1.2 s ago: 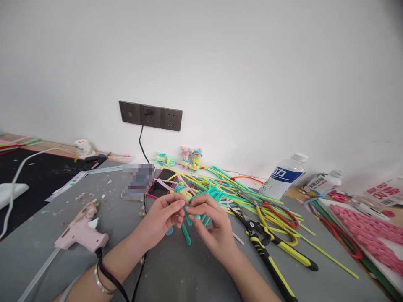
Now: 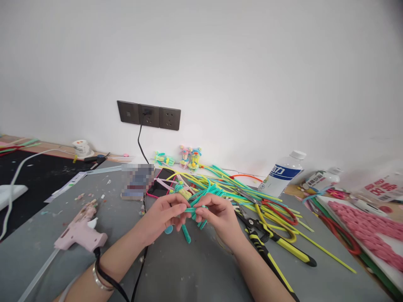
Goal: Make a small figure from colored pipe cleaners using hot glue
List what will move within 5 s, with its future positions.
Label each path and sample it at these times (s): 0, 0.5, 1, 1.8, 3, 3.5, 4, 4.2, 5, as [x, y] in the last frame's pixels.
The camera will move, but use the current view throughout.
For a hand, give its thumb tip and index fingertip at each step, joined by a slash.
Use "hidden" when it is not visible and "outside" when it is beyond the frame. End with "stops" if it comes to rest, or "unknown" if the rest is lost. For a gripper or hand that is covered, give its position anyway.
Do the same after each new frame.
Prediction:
short teal pipe cleaner: [191, 210] [191, 231] [191, 230] [191, 228] [192, 219] [189, 215] [188, 219] [188, 219] [194, 222]
left hand: [188, 205]/[187, 212] [198, 234]/[196, 238] [196, 228]/[194, 234] [198, 225]/[191, 233] [197, 215]/[196, 226] [193, 207]/[194, 214] [194, 211]/[194, 221] [195, 212]/[195, 223] [197, 222]/[197, 240]
right hand: [195, 209]/[197, 212] [194, 226]/[194, 228] [195, 217]/[193, 220] [195, 217]/[194, 218] [196, 204]/[196, 210] [197, 207]/[195, 204] [194, 208]/[193, 211] [193, 208]/[192, 211] [198, 219]/[197, 222]

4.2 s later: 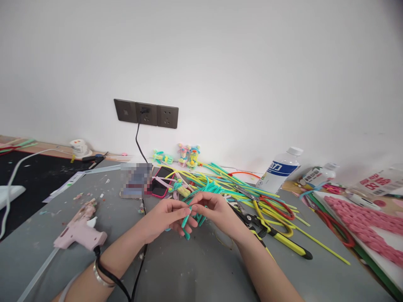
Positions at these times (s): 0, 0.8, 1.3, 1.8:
short teal pipe cleaner: [187, 216] [193, 218] [189, 220] [190, 208]
left hand: [193, 209]/[194, 219] [195, 218]/[196, 236] [196, 215]/[198, 226] [194, 211]/[196, 215]
right hand: [192, 205]/[191, 209] [196, 215]/[196, 219] [197, 212]/[199, 215] [195, 202]/[198, 207]

